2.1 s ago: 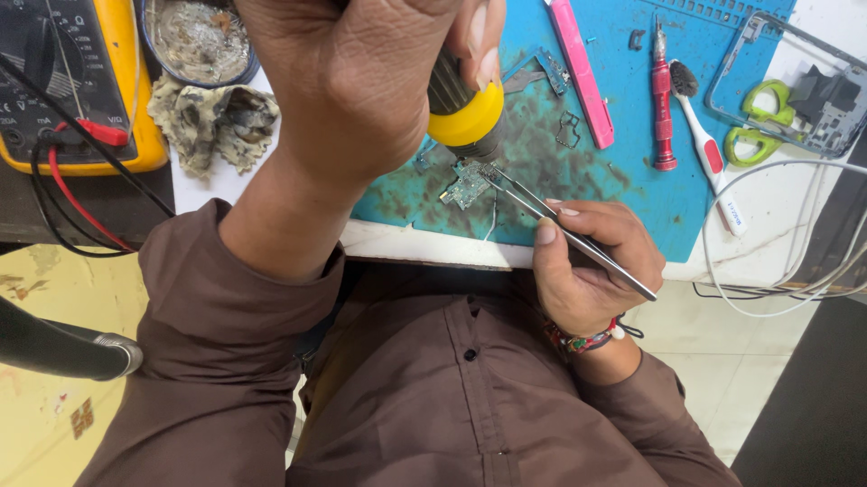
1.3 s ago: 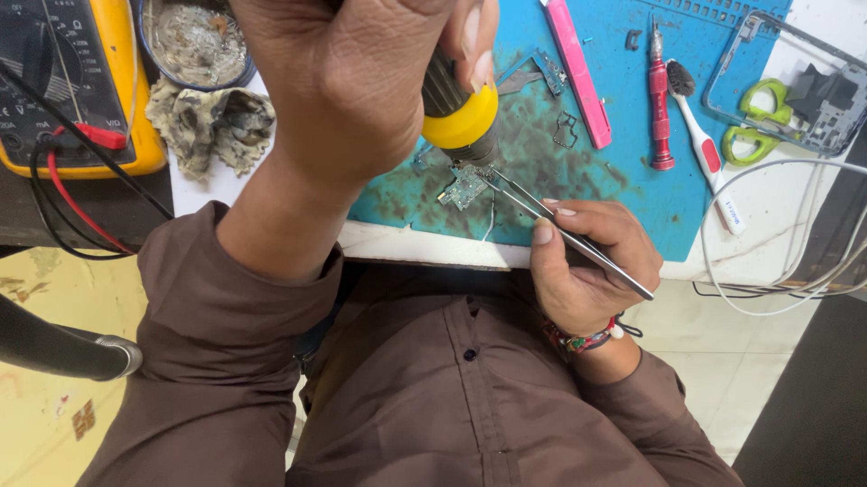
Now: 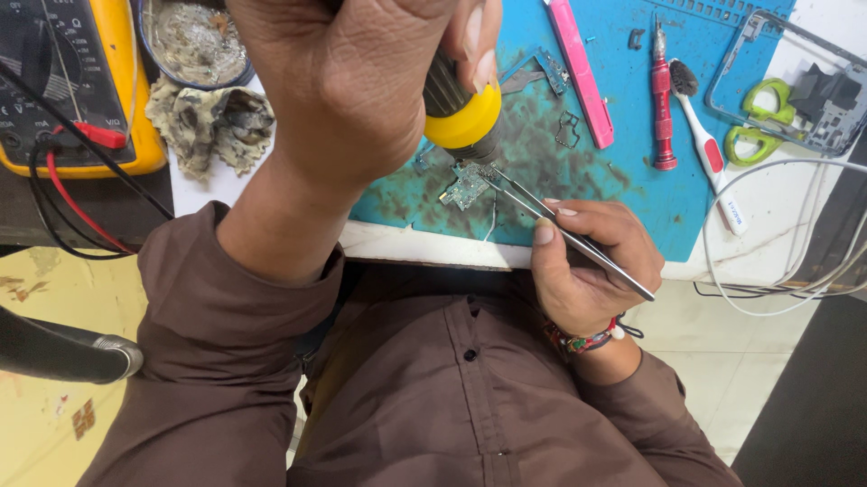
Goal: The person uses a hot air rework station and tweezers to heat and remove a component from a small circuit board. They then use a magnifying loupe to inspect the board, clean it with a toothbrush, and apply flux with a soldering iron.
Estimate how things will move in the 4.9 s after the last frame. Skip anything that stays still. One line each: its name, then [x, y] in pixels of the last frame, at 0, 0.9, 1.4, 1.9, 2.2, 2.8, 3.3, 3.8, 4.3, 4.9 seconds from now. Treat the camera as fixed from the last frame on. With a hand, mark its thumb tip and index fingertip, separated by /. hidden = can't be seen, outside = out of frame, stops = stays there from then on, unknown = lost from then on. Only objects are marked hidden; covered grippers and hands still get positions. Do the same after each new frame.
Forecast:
left hand: outside/[447, 52] outside/[450, 54] outside/[448, 55] outside/[451, 54] outside/[456, 55] outside/[467, 49] outside/[465, 49] outside/[456, 52] outside/[458, 49] outside/[464, 46]

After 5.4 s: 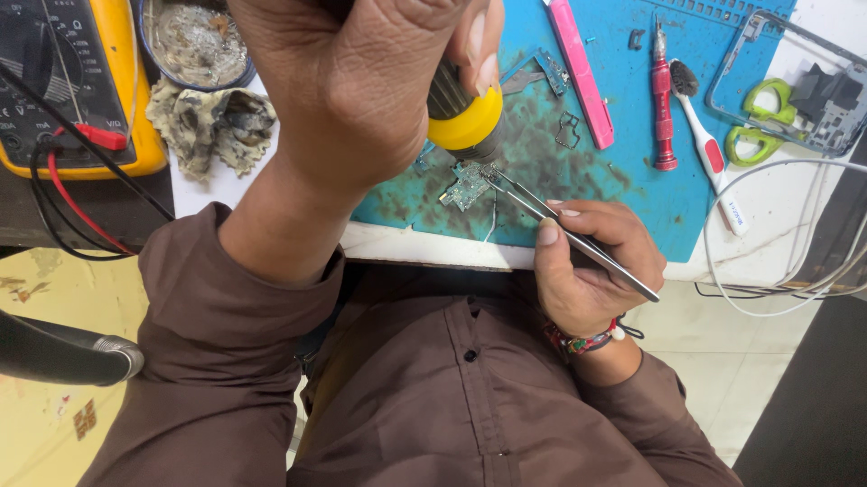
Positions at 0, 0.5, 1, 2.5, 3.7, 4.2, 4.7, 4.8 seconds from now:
black and yellow hot air gun: [458, 101] [460, 102] [458, 102] [460, 102] [458, 101] [194, 173] [40, 158] [8, 155]
metal tweezers: [574, 237] [571, 237] [571, 237] [572, 236] [573, 236] [571, 259] [553, 263] [555, 263]
left hand: outside/[463, 50] outside/[465, 48] outside/[462, 52] outside/[467, 50] outside/[456, 43] outside/[83, 148] outside outside
right hand: [552, 218]/[573, 214] [550, 219]/[572, 214] [548, 217]/[570, 214] [550, 216]/[571, 213] [551, 218]/[573, 215] [547, 239]/[566, 237] [529, 241]/[550, 244] [530, 241]/[550, 243]

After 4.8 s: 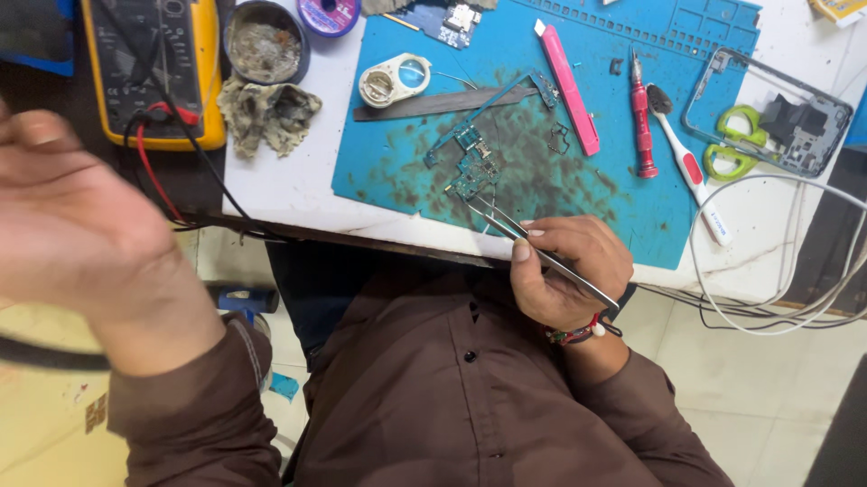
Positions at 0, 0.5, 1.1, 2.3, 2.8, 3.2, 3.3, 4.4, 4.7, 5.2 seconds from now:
black and yellow hot air gun: [126, 128] [15, 112] hidden hidden hidden hidden hidden hidden hidden hidden
metal tweezers: [545, 253] [549, 253] [575, 218] [568, 237] [568, 241] stops
white magnifying loupe: [394, 80] [394, 80] [394, 80] [480, 183] [483, 181] stops
left hand: outside outside/[29, 89] [394, 113]/[363, 61] [485, 210]/[472, 165] [491, 209]/[475, 166] [493, 213]/[478, 170] stops
right hand: [523, 235]/[540, 234] [529, 234]/[546, 234] [557, 214]/[579, 196] [553, 223]/[566, 213] [549, 225]/[565, 213] [548, 226]/[565, 214] [548, 226]/[565, 214] [540, 224]/[561, 212] stops

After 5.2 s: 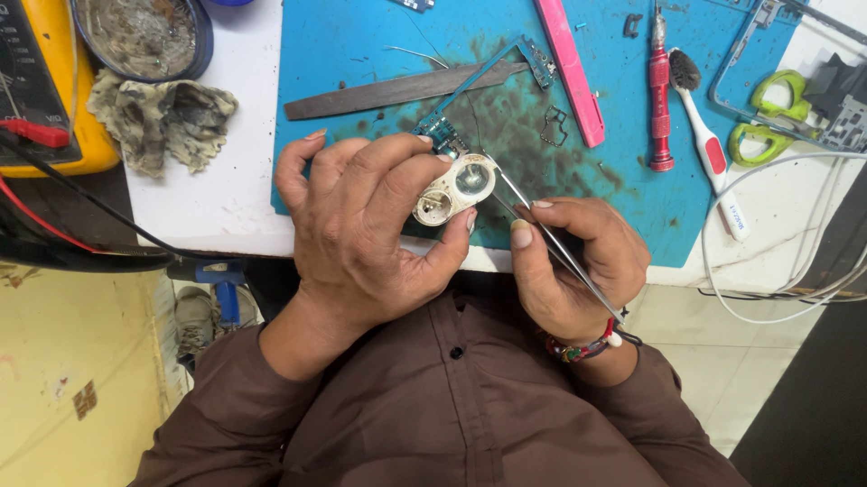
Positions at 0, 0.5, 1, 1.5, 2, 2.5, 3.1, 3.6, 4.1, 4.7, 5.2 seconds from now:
metal tweezers: [551, 242] [554, 243] [553, 242] [553, 241] [552, 239] [551, 237] [567, 262] [567, 223] [554, 230] [545, 223] [545, 227]
white magnifying loupe: [454, 189] [453, 189] [454, 191] [454, 189] [454, 186] [454, 186] [443, 182] [316, 97] stops
left hand: [469, 212]/[445, 165] [468, 210]/[444, 165] [469, 209]/[445, 164] [469, 209]/[444, 163] [470, 208]/[442, 161] [469, 207]/[442, 160] [461, 208]/[426, 161] [350, 131]/[286, 79] [437, 188]/[415, 168] [449, 192]/[426, 182] [449, 193]/[424, 190]
right hand: [524, 219]/[546, 207] [529, 219]/[551, 209] [528, 220]/[549, 208] [529, 221]/[550, 209] [529, 220]/[550, 208] [525, 216]/[549, 206] [541, 238]/[558, 231] [551, 210]/[568, 192] [529, 206]/[551, 194] [519, 206]/[543, 195] [517, 209]/[543, 197]

